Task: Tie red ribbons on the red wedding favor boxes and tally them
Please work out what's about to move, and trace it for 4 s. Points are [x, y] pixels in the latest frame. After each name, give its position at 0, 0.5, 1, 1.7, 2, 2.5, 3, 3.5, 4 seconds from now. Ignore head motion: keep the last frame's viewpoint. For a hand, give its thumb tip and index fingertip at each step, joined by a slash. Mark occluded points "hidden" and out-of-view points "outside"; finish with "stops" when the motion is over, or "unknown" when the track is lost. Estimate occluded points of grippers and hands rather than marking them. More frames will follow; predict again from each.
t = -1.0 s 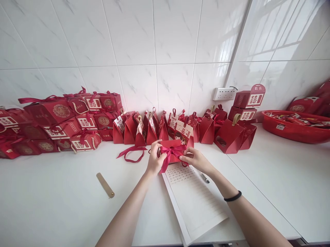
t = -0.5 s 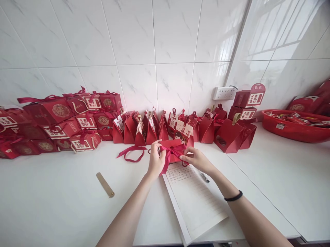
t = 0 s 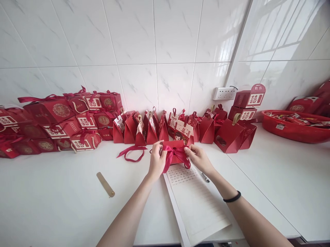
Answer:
left hand: [165, 147]/[165, 149] [166, 147]/[165, 152] [164, 147]/[165, 149] [163, 147]/[165, 150] [163, 147]/[164, 148] [173, 153]/[172, 145] [173, 153]/[173, 153] stops
right hand: [185, 147]/[188, 154] [184, 147]/[187, 156] [184, 147]/[187, 153] [187, 146]/[189, 153] [184, 154]/[191, 162] [182, 165]/[188, 169] [184, 167]/[191, 170] [185, 168]/[193, 170] [185, 178]/[188, 186]

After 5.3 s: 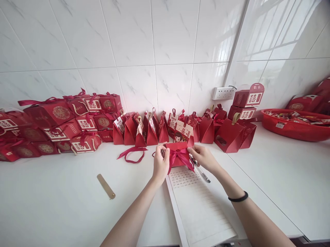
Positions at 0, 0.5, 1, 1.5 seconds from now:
left hand: [167, 148]/[167, 151] [163, 147]/[166, 149] [174, 153]/[168, 155] [168, 153]/[166, 156]
right hand: [188, 147]/[194, 155] [182, 166]/[185, 136] [182, 155]/[187, 140] [185, 148]/[187, 150]

